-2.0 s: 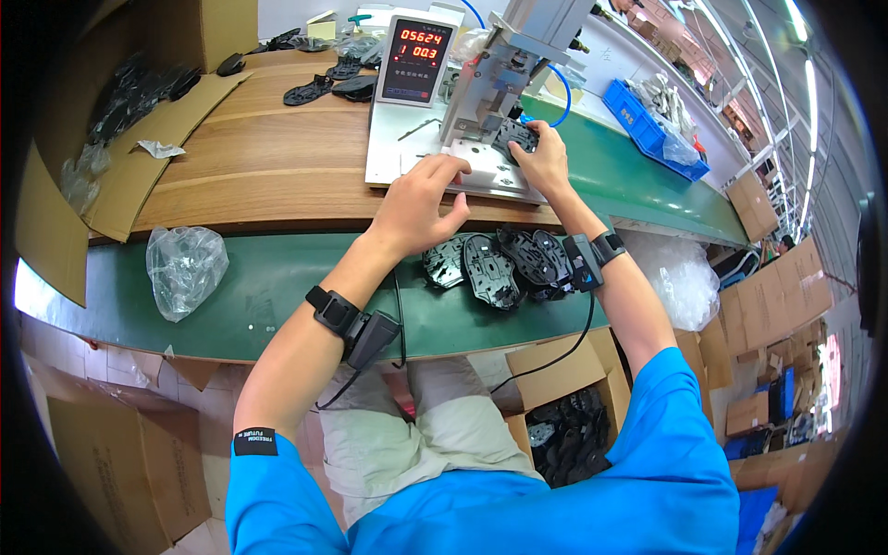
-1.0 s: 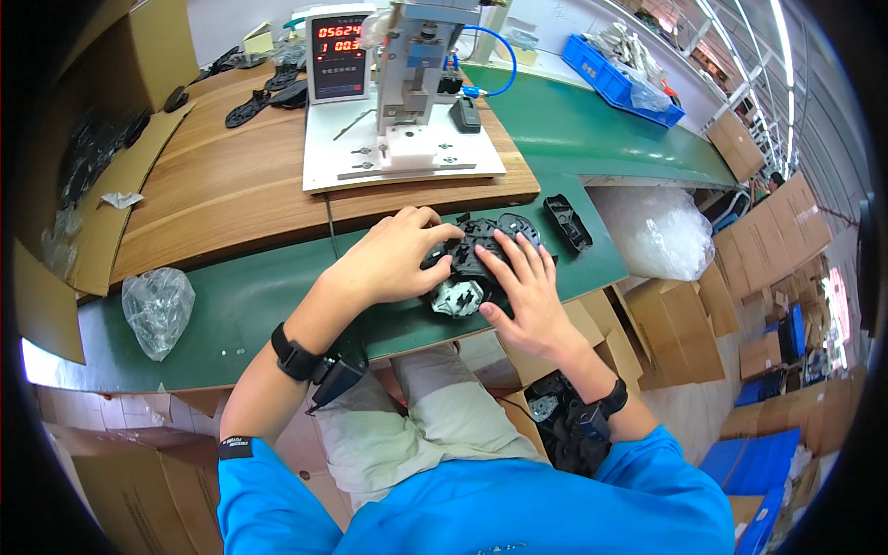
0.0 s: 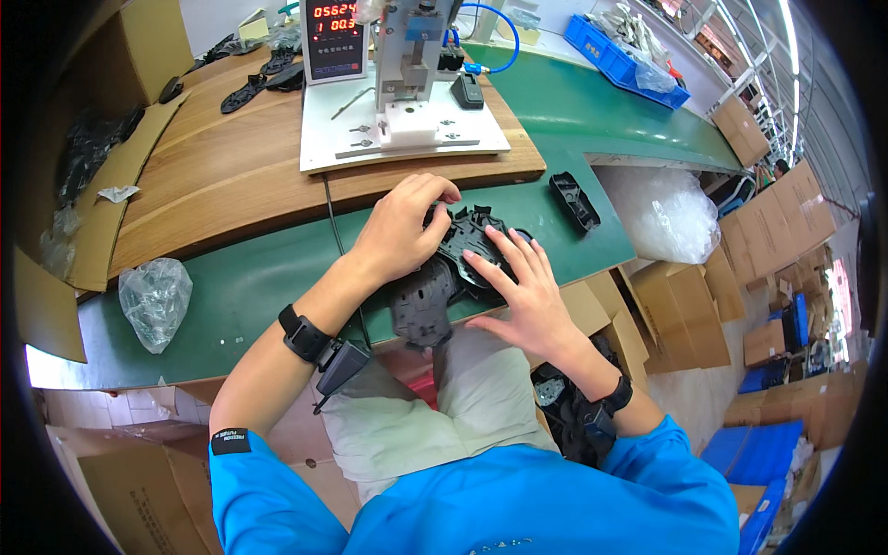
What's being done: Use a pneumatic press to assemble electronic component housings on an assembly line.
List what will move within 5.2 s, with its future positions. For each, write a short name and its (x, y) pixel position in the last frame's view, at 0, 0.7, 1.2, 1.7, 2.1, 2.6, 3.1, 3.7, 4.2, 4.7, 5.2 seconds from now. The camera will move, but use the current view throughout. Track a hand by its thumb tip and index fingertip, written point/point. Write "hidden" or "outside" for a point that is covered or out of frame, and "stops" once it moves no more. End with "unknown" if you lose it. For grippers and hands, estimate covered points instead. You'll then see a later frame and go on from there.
black plastic housing plate: (475, 241) (498, 256) hidden hidden hidden hidden hidden hidden hidden hidden hidden
stack of black plastic housings: (499, 264) (513, 278) (565, 236) (603, 419) (600, 426) hidden hidden hidden hidden hidden hidden
bunch of glossy black plastic housings: (423, 296) (416, 285) (416, 285) (416, 285) (416, 285) (416, 285) (416, 285) (449, 287) (548, 300) (633, 417) (620, 422)
left hand: (441, 207)/(451, 197) (436, 222)/(444, 210) (430, 223)/(443, 208) (417, 210)/(431, 197) (418, 207)/(433, 198) (420, 210)/(429, 196) (406, 171)/(422, 169) (401, 166)/(420, 168) (395, 170)/(414, 170) (381, 182)/(400, 179) (379, 181)/(398, 179)
right hand: (473, 325)/(468, 253) (528, 313)/(511, 267) (568, 251)/(598, 215) (618, 411)/(629, 407) (628, 402)/(642, 400) (431, 375)/(431, 315) (399, 322)/(374, 268) (485, 326)/(450, 300) (556, 331)/(569, 291) (628, 417)/(644, 411) (641, 406)/(640, 402)

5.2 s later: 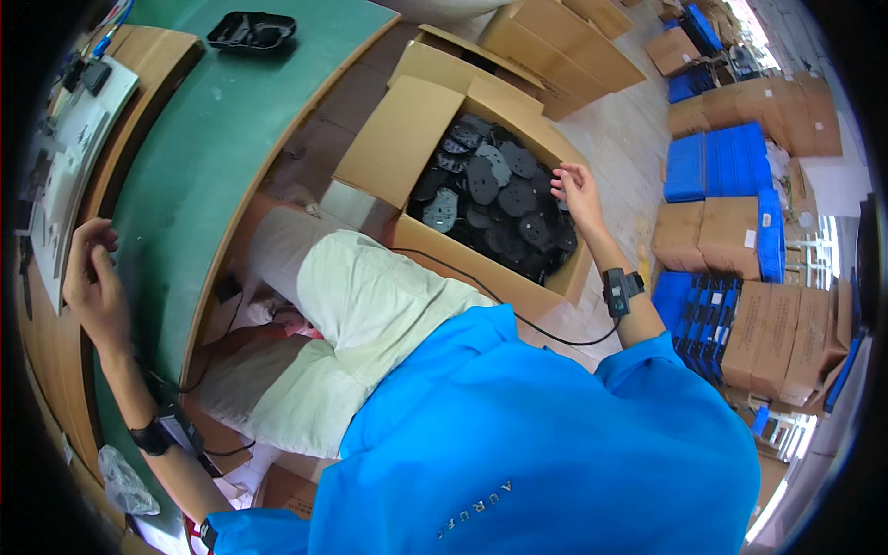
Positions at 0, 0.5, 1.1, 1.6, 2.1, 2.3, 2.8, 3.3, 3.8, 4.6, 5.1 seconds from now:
left hand: (94, 244)/(103, 222) (131, 234)/(134, 222) (86, 395)/(62, 380) (97, 348)/(76, 329) (99, 339)/(74, 323) (119, 357)/(84, 341) (159, 417)/(118, 394) (181, 422)/(135, 397) (223, 453)/(176, 437) outside/(399, 545) outside
right hand: (562, 169)/(559, 165) (258, 251)/(238, 261) (171, 333)/(132, 313) (180, 346)/(141, 336) (171, 330)/(138, 303) (168, 331)/(132, 302) (180, 332)/(133, 303) (223, 333)/(178, 302) (253, 303)/(200, 277) (472, 283)/(477, 301) (527, 330)/(528, 334)

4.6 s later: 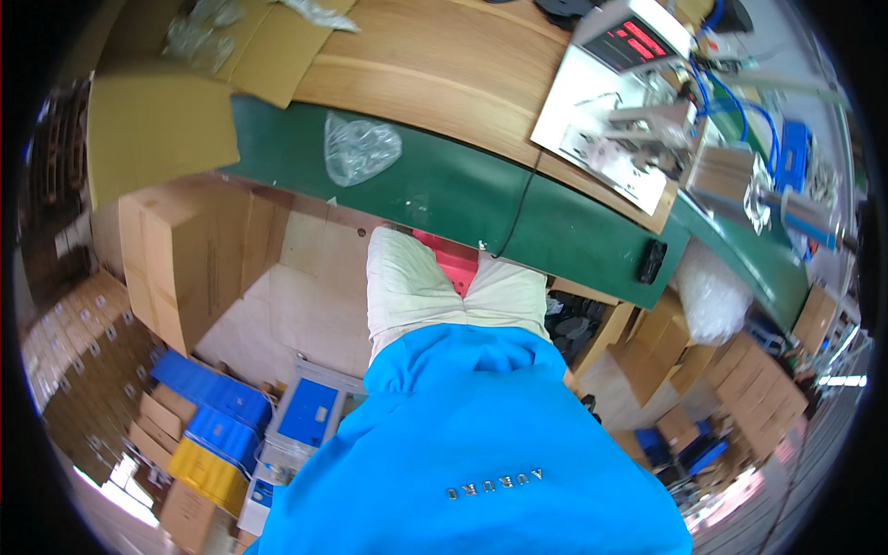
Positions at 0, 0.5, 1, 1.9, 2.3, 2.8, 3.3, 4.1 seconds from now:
left hand: (364, 367)/(357, 348) (315, 346)/(315, 325) (283, 318)/(289, 299) (251, 294)/(277, 288) (416, 385)/(436, 331) (446, 382)/(494, 377) (473, 390)/(508, 371) (381, 382)/(398, 380)
right hand: (541, 354)/(532, 355) (502, 370)/(502, 372) (434, 360)/(426, 367) (673, 395)/(681, 369) (402, 23)/(401, 31) (336, 167)/(338, 166) (341, 241)/(342, 224) (319, 160)/(328, 153)

